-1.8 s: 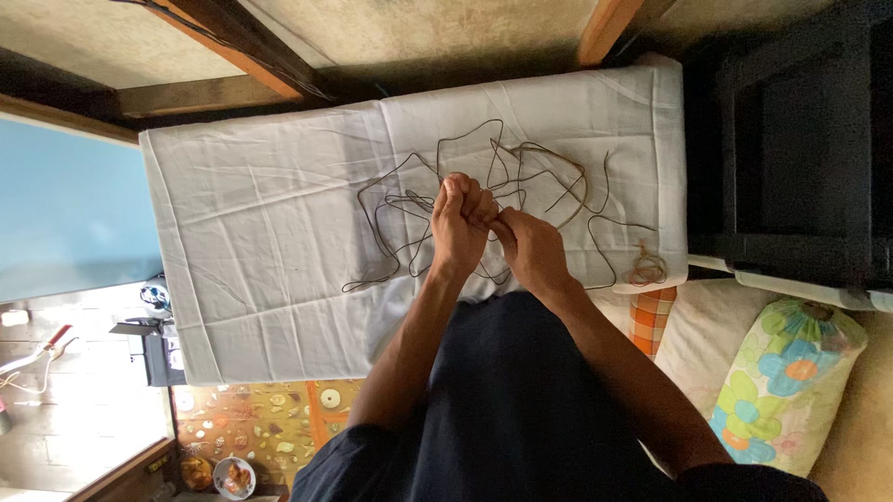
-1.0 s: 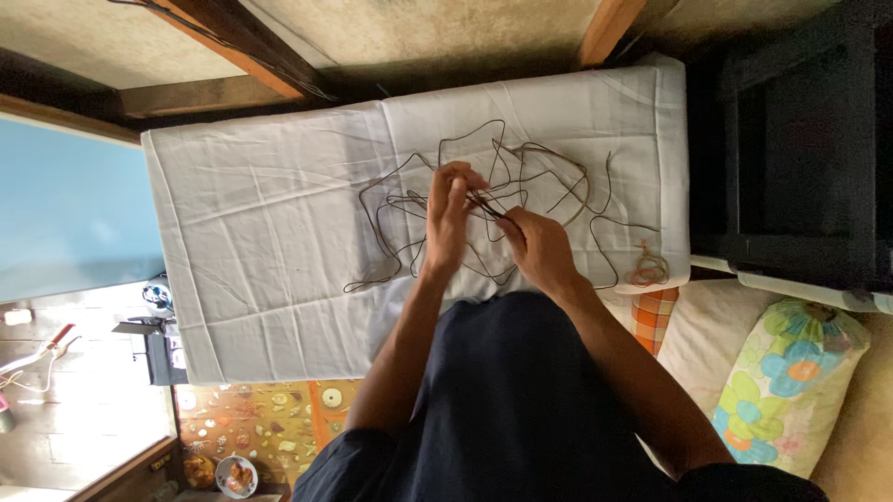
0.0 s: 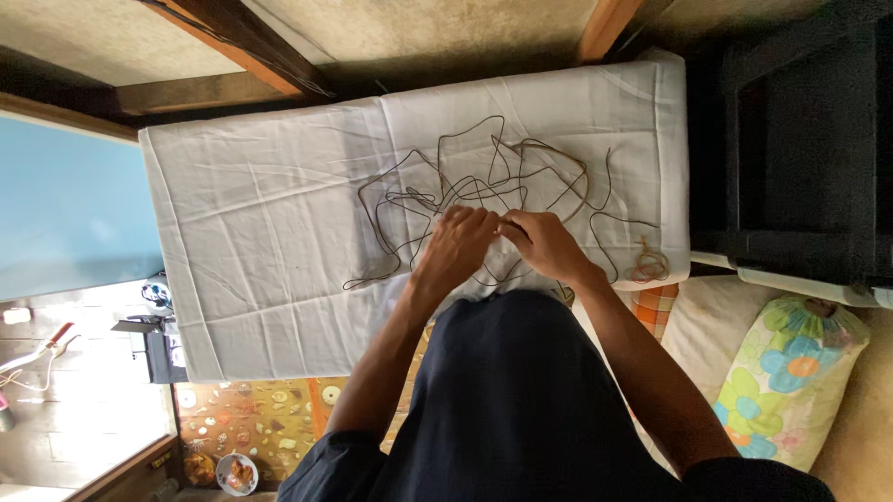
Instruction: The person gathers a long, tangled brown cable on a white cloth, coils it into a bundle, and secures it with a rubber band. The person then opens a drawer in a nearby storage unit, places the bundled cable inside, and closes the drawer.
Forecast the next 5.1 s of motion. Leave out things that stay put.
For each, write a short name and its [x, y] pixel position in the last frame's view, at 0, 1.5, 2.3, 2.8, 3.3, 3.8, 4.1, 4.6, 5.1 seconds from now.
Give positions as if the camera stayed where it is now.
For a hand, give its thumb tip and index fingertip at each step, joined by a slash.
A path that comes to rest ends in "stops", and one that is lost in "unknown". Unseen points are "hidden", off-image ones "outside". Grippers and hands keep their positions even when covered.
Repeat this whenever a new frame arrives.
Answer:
long brown cable: [500, 219] [499, 218] [492, 202] [494, 208] [491, 197] [494, 195] [504, 193] [505, 186] [505, 185]
left hand: [495, 231]/[493, 226] [494, 221]/[486, 222] [470, 203]/[461, 203] [482, 211]/[482, 211] [474, 197]/[461, 200] [477, 199]/[468, 205] [496, 200]/[489, 202] [501, 189]/[502, 196] [512, 188]/[505, 197]
right hand: [499, 228]/[501, 225] [506, 222]/[514, 237] [533, 215]/[539, 233] [499, 211]/[503, 216] [526, 206]/[533, 226] [539, 200]/[531, 218] [535, 189]/[526, 207] [523, 190]/[519, 192] [515, 196]/[515, 195]

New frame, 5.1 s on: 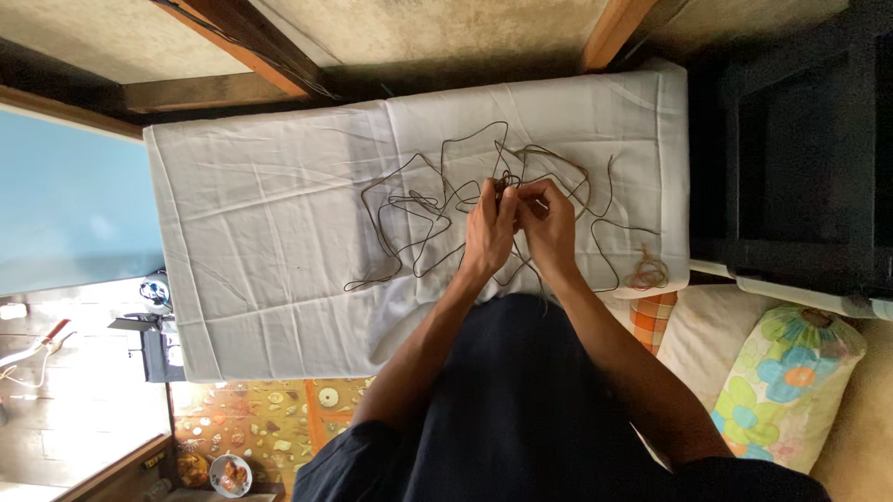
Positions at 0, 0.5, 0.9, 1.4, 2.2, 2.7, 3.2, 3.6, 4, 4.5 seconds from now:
long brown cable: [505, 185] [502, 199] [481, 204] [484, 210] [487, 216] [485, 221] [482, 212] [502, 215] stops
left hand: [512, 189]/[506, 197] [494, 187]/[508, 198] [454, 181]/[476, 201] [457, 182]/[479, 200] [446, 170]/[464, 190] [434, 168]/[458, 183] [454, 170]/[451, 157] [496, 227]/[498, 213] [482, 223]/[486, 224] [482, 229]/[488, 223]
right hand: [515, 196]/[515, 195] [502, 206]/[502, 195] [489, 221]/[496, 208] [490, 225]/[490, 224] [485, 224]/[490, 225] [485, 229]/[487, 229] [497, 221]/[497, 231] [501, 223]/[499, 227] stops

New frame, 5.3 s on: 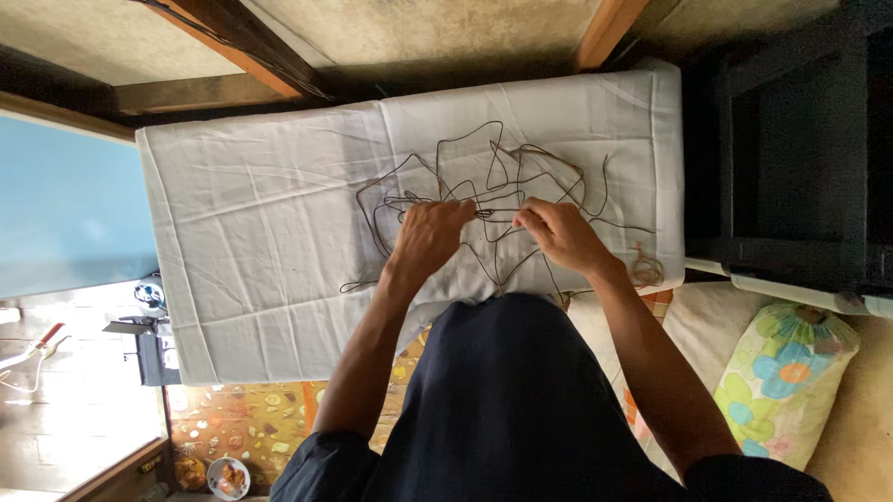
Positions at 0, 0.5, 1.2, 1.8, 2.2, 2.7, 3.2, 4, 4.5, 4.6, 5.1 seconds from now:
long brown cable: [490, 213] [495, 224] [483, 214] [494, 222] [491, 204] [503, 192] [509, 191] [481, 194] [484, 194] [487, 196] [467, 210]
left hand: [455, 217]/[468, 213] [471, 227]/[481, 224] [447, 219]/[455, 216] [469, 224]/[478, 225] [473, 214]/[472, 212] [498, 198]/[498, 210] [503, 199]/[506, 209] [472, 185]/[487, 201] [479, 190]/[494, 200] [481, 190]/[496, 200] [443, 170]/[456, 188]
right hand: [518, 216]/[519, 227] [504, 225]/[512, 233] [531, 219]/[532, 234] [503, 219]/[507, 231] [535, 197]/[527, 220] [532, 194]/[525, 200] [517, 203]/[515, 199] [491, 217]/[490, 209] [492, 221]/[486, 225] [491, 218]/[487, 221] [468, 225]/[472, 223]

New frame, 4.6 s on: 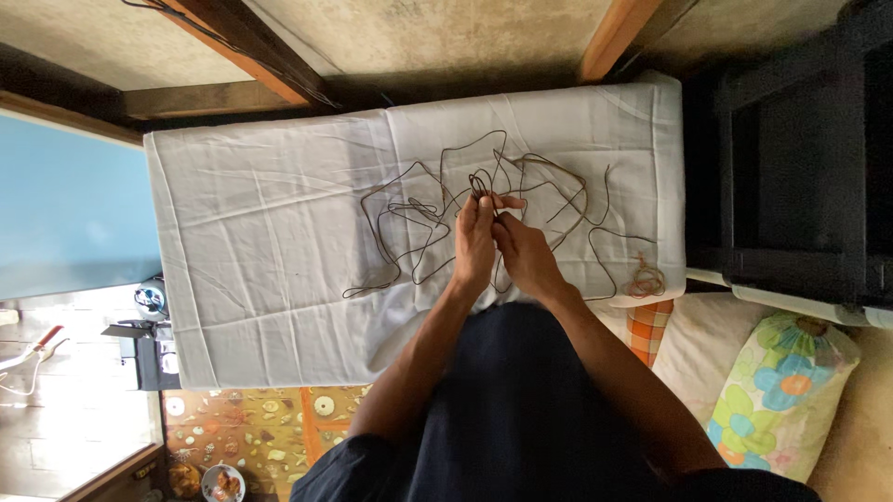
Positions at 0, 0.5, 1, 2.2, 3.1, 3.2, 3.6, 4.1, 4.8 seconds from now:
long brown cable: [491, 202] [471, 215] [457, 213] [439, 215] [484, 226] [487, 226] [497, 218] [495, 204] [497, 210]
left hand: [485, 195]/[499, 206] [448, 176]/[460, 193] [423, 168]/[429, 191] [407, 162]/[422, 178] [476, 229]/[474, 229] [480, 229]/[475, 229] [473, 215]/[477, 216] [463, 203]/[473, 204] [468, 209]/[474, 205]
right hand: [494, 224]/[490, 227] [472, 231]/[475, 229] [450, 227]/[456, 230] [447, 223]/[448, 244] [487, 231]/[491, 247] [493, 232]/[495, 246] [514, 226]/[514, 232] [527, 214]/[527, 221] [519, 220]/[524, 227]

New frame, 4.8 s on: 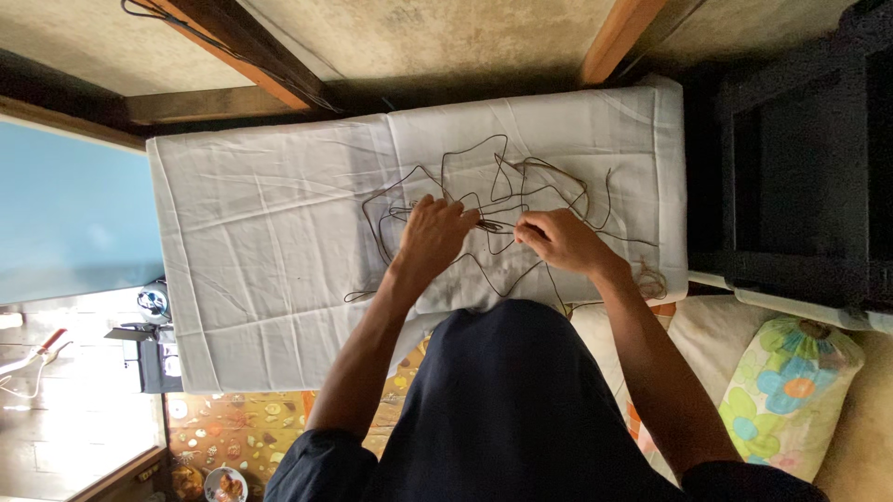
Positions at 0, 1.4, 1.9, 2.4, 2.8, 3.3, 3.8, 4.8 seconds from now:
long brown cable: [493, 224] [479, 214] [494, 230] [488, 218] [487, 208] [500, 200] [511, 202] [525, 201]
left hand: [464, 224]/[470, 220] [444, 218]/[444, 218] [465, 232]/[472, 230] [469, 223]/[465, 226] [468, 213]/[461, 218] [492, 207]/[490, 220] [506, 209]/[504, 216] [515, 210]/[520, 236]
right hand: [515, 235]/[520, 241] [542, 226]/[552, 244] [514, 233]/[521, 244] [517, 218]/[527, 240] [530, 210]/[526, 232] [535, 198]/[520, 198] [532, 202]/[527, 201] [533, 205]/[521, 184]

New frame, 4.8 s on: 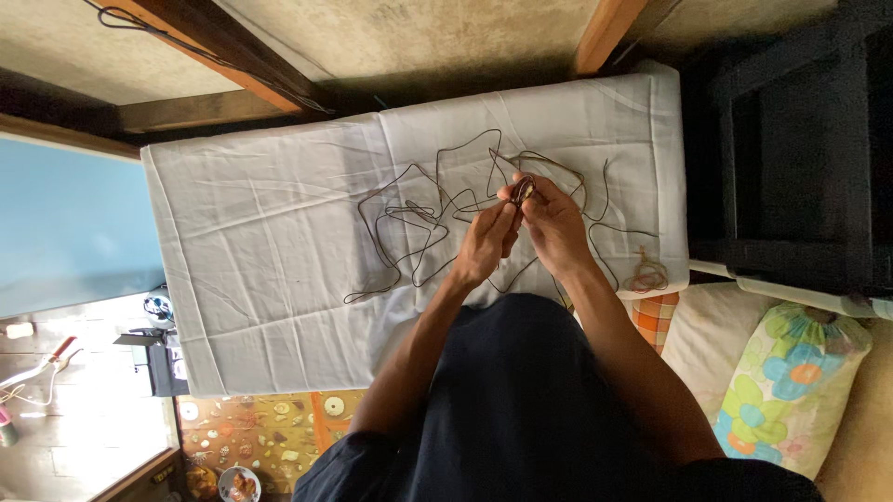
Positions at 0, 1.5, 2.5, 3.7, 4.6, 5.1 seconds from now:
long brown cable: [519, 195] [526, 191] [542, 202] [498, 206] [493, 237] [488, 234]
left hand: [509, 205]/[516, 231] [512, 205]/[515, 231] [524, 227]/[521, 245] [490, 202]/[510, 187] [457, 187]/[475, 204] [446, 184]/[462, 202]
right hand: [528, 199]/[515, 178] [522, 196]/[513, 198] [569, 169]/[560, 174] [500, 214]/[498, 232] [496, 238]/[494, 261] [484, 243]/[487, 236]

